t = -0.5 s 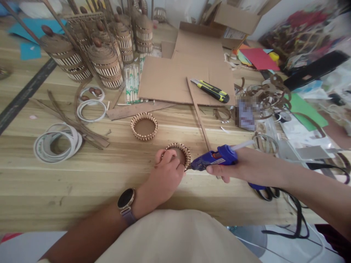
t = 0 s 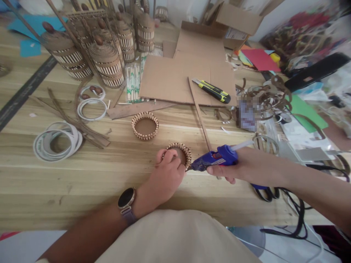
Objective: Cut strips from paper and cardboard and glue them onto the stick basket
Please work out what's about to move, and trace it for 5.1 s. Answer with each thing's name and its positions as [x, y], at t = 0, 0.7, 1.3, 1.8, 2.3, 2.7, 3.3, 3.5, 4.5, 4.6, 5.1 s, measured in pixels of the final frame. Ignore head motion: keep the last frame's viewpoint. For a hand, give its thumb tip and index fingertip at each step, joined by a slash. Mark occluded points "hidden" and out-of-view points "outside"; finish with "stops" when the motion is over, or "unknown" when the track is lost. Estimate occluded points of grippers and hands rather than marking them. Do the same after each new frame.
blue hot glue gun: [219, 158] [219, 157] [219, 156] [218, 160] [225, 176] [245, 163] [248, 168] [247, 168] stops
left hand: [183, 170]/[178, 173] [182, 170]/[177, 173] [183, 170]/[177, 174] [182, 170]/[176, 174] [182, 170]/[176, 173] [192, 172]/[181, 167] [190, 167]/[186, 164] [191, 165]/[184, 167] [189, 164]/[185, 170] stops
right hand: [205, 171]/[214, 176] [205, 170]/[214, 174] [204, 167]/[216, 173] [205, 169]/[219, 174] [217, 178]/[231, 181] [227, 166]/[228, 171] [239, 162]/[233, 167] [238, 163]/[232, 168] [238, 164]/[230, 169] stops

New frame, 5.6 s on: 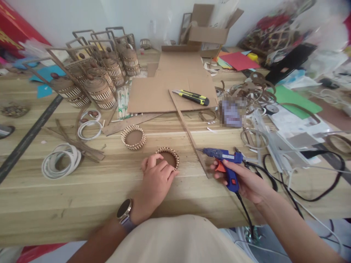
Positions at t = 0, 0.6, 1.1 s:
right hand: [220, 161]/[215, 164] [223, 152]/[216, 154] [223, 166]/[223, 170]

